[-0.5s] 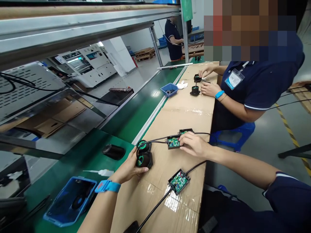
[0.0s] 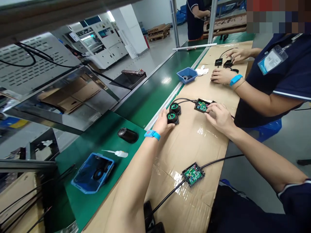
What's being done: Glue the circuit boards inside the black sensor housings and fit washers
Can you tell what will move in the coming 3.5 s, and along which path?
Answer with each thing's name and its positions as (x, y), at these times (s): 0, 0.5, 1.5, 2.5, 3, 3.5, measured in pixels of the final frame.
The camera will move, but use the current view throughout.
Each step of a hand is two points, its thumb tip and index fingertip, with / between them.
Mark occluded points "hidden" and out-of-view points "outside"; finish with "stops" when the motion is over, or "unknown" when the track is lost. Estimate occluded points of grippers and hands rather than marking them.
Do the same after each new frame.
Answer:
washer-capped sensor housing with cabled circuit box: (148, 212) (148, 212) (142, 220) (167, 125) stops
washer-capped sensor housing with cabled circuit box: (156, 228) outside outside (163, 138) stops
left hand: (178, 121)/(171, 107) outside outside/(139, 208) (172, 177)/(163, 163) outside outside
right hand: (205, 114)/(205, 113) (236, 211)/(220, 197) (221, 179)/(218, 169) unknown

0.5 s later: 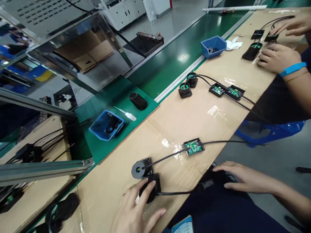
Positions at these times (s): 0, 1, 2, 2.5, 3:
washer-capped sensor housing with cabled circuit box: (141, 169) (143, 169) (178, 99) stops
washer-capped sensor housing with cabled circuit box: (150, 188) (141, 186) (171, 111) stops
left hand: (159, 206)/(153, 183) (147, 182)/(140, 161) (173, 145)/(167, 132) (174, 230)/(155, 213) outside
right hand: (224, 183)/(212, 171) (219, 156)/(218, 149) unknown

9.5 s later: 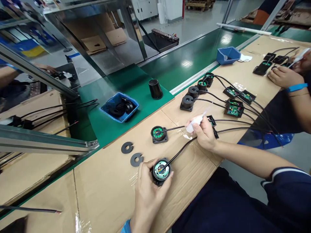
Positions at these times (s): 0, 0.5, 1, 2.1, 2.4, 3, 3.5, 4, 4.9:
black sensor housing with cabled circuit box: (161, 171) (164, 170) (165, 170) (168, 171) (167, 171) (167, 171) (168, 172) (168, 172) (172, 168)
white glue bottle with long nozzle: (195, 123) (182, 110) (191, 131) (191, 153) (191, 153) (191, 153) (190, 147) (187, 149) (186, 117)
left hand: (170, 171)/(159, 162) (168, 169)/(157, 163) (167, 170)/(160, 162) (168, 172)/(163, 165) (168, 172)/(163, 164) (169, 172)/(162, 165) (170, 171)/(163, 164) (170, 172)/(163, 164) (161, 148)/(145, 136)
right hand: (193, 125)/(192, 124) (185, 98)/(179, 108) (185, 126)/(182, 130) (175, 166)/(182, 152) (175, 166)/(182, 154) (173, 162)/(180, 152) (176, 155)/(179, 146) (174, 157)/(177, 148) (182, 104)/(183, 117)

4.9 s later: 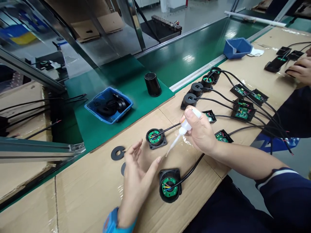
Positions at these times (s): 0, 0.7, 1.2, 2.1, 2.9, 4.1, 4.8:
black sensor housing with cabled circuit box: (170, 186) (170, 186) (170, 186) (170, 186) (170, 186) (170, 186) (171, 193)
black sensor housing with cabled circuit box: (155, 138) (157, 152) (157, 153) (160, 156) (160, 154) (163, 148) (163, 148)
white glue bottle with long nozzle: (190, 122) (188, 125) (187, 130) (188, 128) (188, 116) (143, 101) (143, 101)
black slotted washer: (123, 170) (123, 170) (123, 170) (123, 170) (123, 170) (158, 180) (155, 193)
left hand: (158, 158)/(139, 143) (162, 155)/(153, 145) (162, 156)/(152, 146) (164, 159)/(156, 147) (167, 156)/(157, 144) (156, 199)/(158, 166) (163, 201)/(147, 182)
right hand: (186, 108)/(186, 124) (179, 122)/(182, 128) (176, 133)/(183, 134) (175, 130)/(182, 130) (182, 107)/(185, 117) (194, 184)/(189, 168) (189, 184)/(186, 177)

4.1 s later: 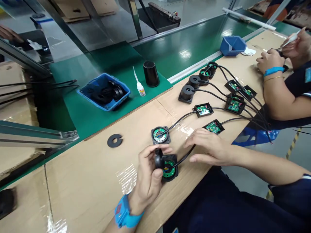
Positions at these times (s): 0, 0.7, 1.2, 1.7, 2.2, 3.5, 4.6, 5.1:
black sensor housing with cabled circuit box: (160, 135) (160, 135) (160, 135) (160, 135) (160, 135) (160, 135) (159, 139) (159, 142)
black slotted washer: (158, 159) (155, 171) (171, 173) (171, 174) (169, 173) (167, 174) stops
black slotted washer: (115, 140) (115, 140) (115, 140) (115, 140) (115, 140) (125, 137) (152, 133) (153, 134)
left hand: (157, 173)/(157, 148) (162, 177)/(147, 162) (176, 179)/(169, 162) (174, 183)/(175, 161) (172, 179)/(170, 161) (130, 139)/(123, 125) (155, 135)/(148, 122) (155, 137)/(152, 121)
right hand: (190, 163)/(186, 150) (186, 163)/(183, 159) (184, 161)/(182, 159) (182, 199)/(176, 176) (178, 181)/(176, 173) (186, 177)/(173, 170) (182, 176)/(172, 169) (182, 173)/(173, 169)

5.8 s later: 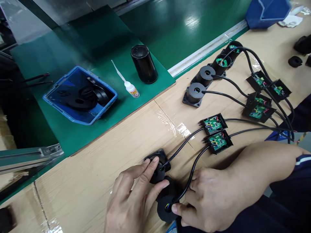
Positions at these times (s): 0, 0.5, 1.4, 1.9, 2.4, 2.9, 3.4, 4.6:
black sensor housing with cabled circuit box: (168, 202) (168, 202) (168, 203) (168, 203) (168, 203) (168, 203) (168, 203) (166, 195)
black slotted washer: (168, 208) (168, 208) (169, 209) (169, 209) (169, 209) (169, 209) (169, 209) (166, 198)
black slotted washer: (155, 170) (155, 169) (159, 174) (164, 175) (161, 174) (157, 174) (156, 172) (161, 174)
left hand: (165, 181)/(157, 158) (164, 180)/(158, 158) (158, 178)/(161, 162) (160, 178)/(162, 162) (151, 183)/(156, 164) (144, 188)/(151, 185) (151, 186)/(160, 181) (169, 209)/(177, 206)
right hand: (187, 214)/(179, 206) (186, 223)/(180, 208) (166, 188)/(165, 171) (172, 186)/(168, 169) (186, 212)/(181, 192) (186, 207)/(182, 190) (186, 210)/(184, 191) (186, 197)/(177, 187)

